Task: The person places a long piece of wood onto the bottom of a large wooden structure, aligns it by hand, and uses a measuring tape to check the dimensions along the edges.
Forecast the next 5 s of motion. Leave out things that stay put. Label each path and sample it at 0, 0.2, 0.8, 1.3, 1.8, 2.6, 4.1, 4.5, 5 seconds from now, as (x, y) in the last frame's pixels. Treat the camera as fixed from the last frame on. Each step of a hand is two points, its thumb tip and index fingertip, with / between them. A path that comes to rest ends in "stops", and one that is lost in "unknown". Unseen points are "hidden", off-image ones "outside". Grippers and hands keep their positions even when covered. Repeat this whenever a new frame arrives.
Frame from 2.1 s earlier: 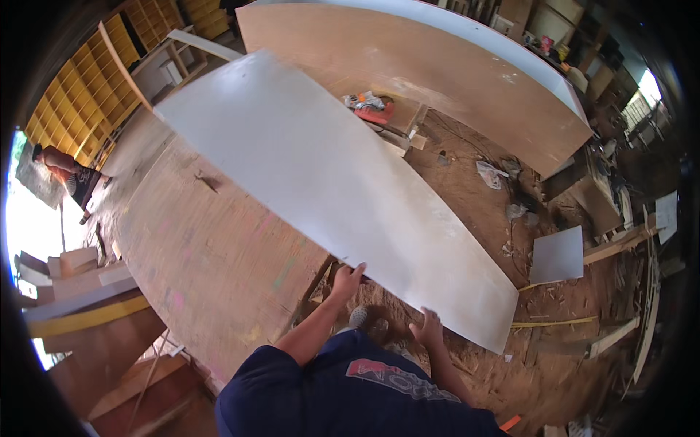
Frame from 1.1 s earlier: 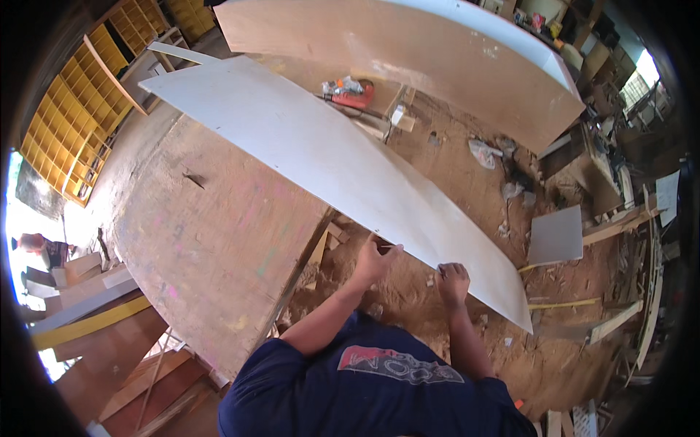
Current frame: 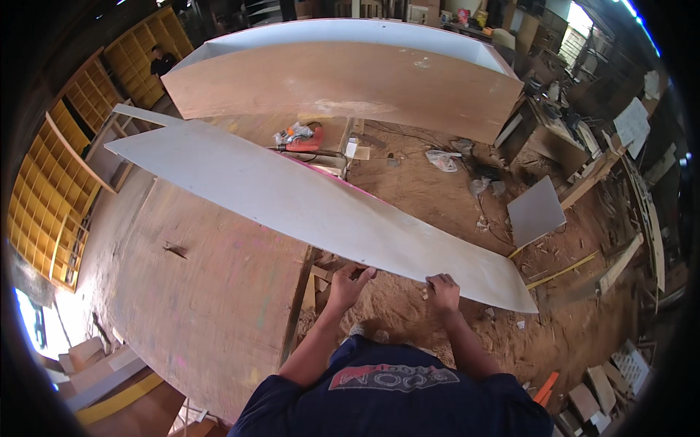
long plywood panel with one white face: (317, 208) (330, 200) (360, 181) (407, 165) (443, 162) (394, 158) (378, 142) (378, 136) (362, 164)
left hand: (371, 269)/(371, 269) (384, 263)/(382, 261) (410, 274)/(412, 249) (447, 173)/(452, 152) (409, 173)/(403, 162) (405, 205)/(397, 201) (401, 196)/(405, 204) (405, 178)/(421, 179) (378, 188)/(397, 180)
right hand: (428, 283)/(429, 280) (444, 264)/(446, 264) (461, 232)/(467, 231) (463, 193)/(466, 191) (460, 157)/(467, 157) (471, 157)/(482, 162) (523, 148)/(536, 144) (538, 128)/(553, 127) (555, 153)/(570, 147)

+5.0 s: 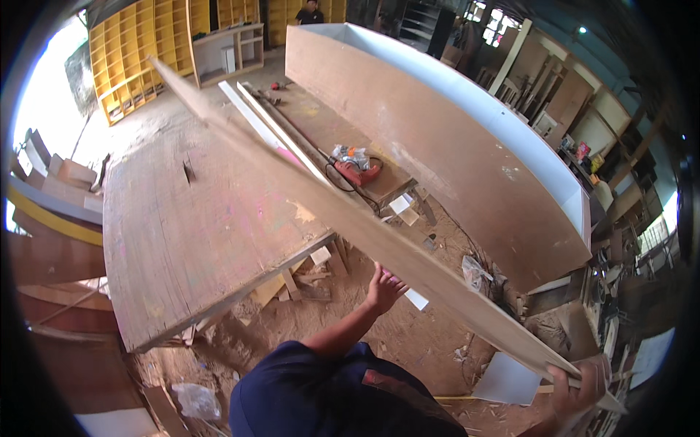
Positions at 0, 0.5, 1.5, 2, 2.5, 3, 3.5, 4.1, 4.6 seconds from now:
long plywood panel with one white face: (366, 232) (346, 294) (463, 121) (474, 170) (486, 185) (490, 164) (496, 119) (501, 129) (490, 120)
left hand: (376, 262)/(403, 266) (313, 303)/(339, 307) (391, 152)/(386, 154) (399, 137)/(384, 148) (405, 122)/(399, 122) (418, 115)/(422, 114) (406, 78)/(412, 73) (424, 78)/(424, 77) (421, 77)/(423, 78)
right hand: (556, 368)/(576, 374) (521, 403)/(550, 398) (544, 117)/(553, 117) (540, 188)/(544, 174) (558, 400)/(558, 409) (579, 376)/(575, 385) (612, 336)/(608, 338) (611, 320)/(608, 319) (598, 295)/(593, 293)

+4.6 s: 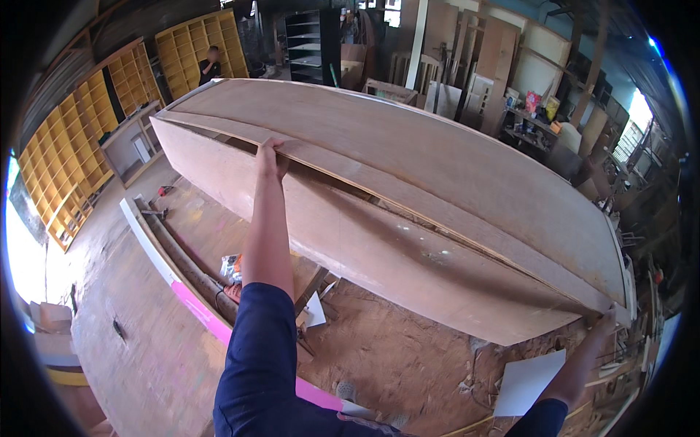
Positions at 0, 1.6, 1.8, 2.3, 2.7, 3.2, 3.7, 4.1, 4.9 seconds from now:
long plywood panel with one white face: (399, 153) (480, 193) (507, 205) (536, 202) (524, 203) (521, 210) (508, 202) (505, 202) (543, 211)
left hand: (278, 139)/(281, 137) (469, 245)/(452, 212) (469, 241)/(441, 202) (468, 229)/(431, 192) (458, 239)/(437, 207) (523, 290)/(516, 248) (518, 289)/(514, 240) (512, 294)/(509, 244) (472, 235)/(451, 223)
right hand: (615, 302)/(609, 298) (614, 301)/(609, 297) (622, 293)/(614, 285) (613, 296)/(610, 297) (610, 306)/(606, 304) (610, 311)/(603, 306) (609, 320)/(602, 313) (626, 326)/(618, 316) (615, 297)/(611, 284)

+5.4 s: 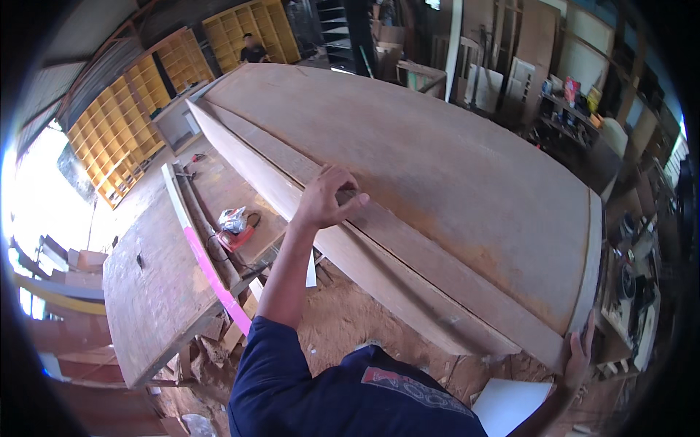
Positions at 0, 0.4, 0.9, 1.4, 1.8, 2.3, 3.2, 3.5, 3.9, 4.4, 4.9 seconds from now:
long plywood panel with one white face: (405, 175) (477, 206) (540, 238) (578, 247) (565, 216) (552, 192) (542, 137) (195, 296) stops
left hand: (366, 200)/(353, 189) (345, 193)/(339, 187) (534, 357)/(547, 340) (558, 359)/(557, 330) (558, 363)/(546, 344) (569, 359)/(554, 346) (587, 217)/(571, 202) (578, 213)/(568, 215) (620, 225)/(616, 235) (540, 152)/(542, 158) (427, 121)/(426, 122)
right hand: (577, 333)/(590, 310) (574, 328)/(587, 309) (564, 329)/(577, 303) (581, 312)/(590, 290) (599, 239)/(599, 226) (576, 185)/(576, 194) (560, 189)/(560, 194) (536, 164)/(534, 165) (497, 142)/(497, 144) (461, 125)/(460, 128) (411, 95)/(411, 99)

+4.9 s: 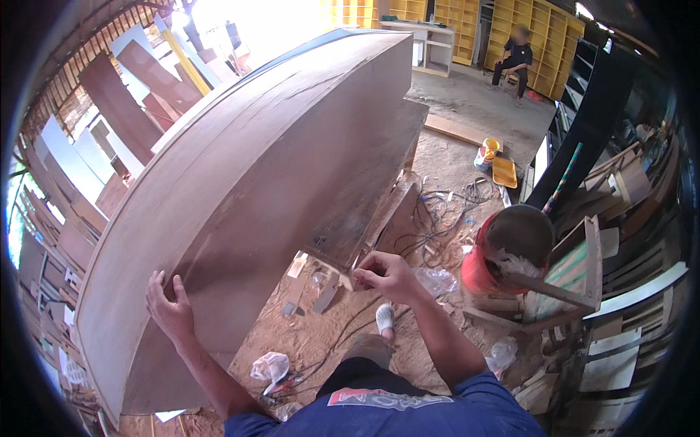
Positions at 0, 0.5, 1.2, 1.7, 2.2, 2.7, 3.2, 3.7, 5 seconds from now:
long plywood panel with one white face: (224, 153) (224, 153) (224, 153) (224, 153) (371, 33) (388, 23) (387, 18) (378, 26) (372, 28)
left hand: (175, 280)/(163, 274) (288, 138)/(286, 133) (364, 72)/(362, 68) (381, 54)/(382, 51) (415, 43)/(412, 37) (407, 33)/(406, 31) (410, 29)/(409, 28) (406, 37)/(404, 35) (380, 37)/(369, 36)
right hand: (356, 272)/(358, 274) (443, 175)/(445, 180) (435, 84)/(435, 87) (429, 41)/(430, 43) (406, 28)/(404, 31) (393, 31)/(387, 35) (378, 26)/(371, 26) (375, 33)/(371, 33) (375, 27)/(370, 27)

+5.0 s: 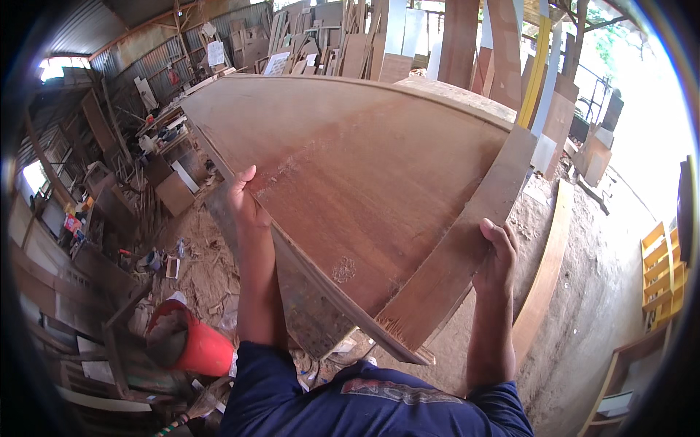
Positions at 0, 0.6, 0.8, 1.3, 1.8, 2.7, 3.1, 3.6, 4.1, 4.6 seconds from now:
long plywood panel with one white face: (334, 164) (320, 166) (328, 159) (326, 170) (347, 166) (355, 166) (350, 173) (355, 171) (360, 170) (362, 166)
left hand: (247, 169)/(264, 153) (250, 175)/(270, 160) (269, 169)/(284, 151) (253, 158)/(268, 152) (249, 160)/(263, 158) (247, 166)/(259, 167) (248, 171)/(256, 171) (242, 163)/(230, 172) (259, 161)/(229, 157) (259, 159)/(225, 153)
right hand: (485, 224)/(480, 210) (478, 227)/(476, 220) (503, 239)/(497, 238) (495, 248)/(490, 241) (488, 251)/(507, 217) (480, 250)/(507, 227) (486, 254)/(509, 227) (482, 250)/(508, 230) (481, 254)/(503, 235) (479, 249)/(501, 233)

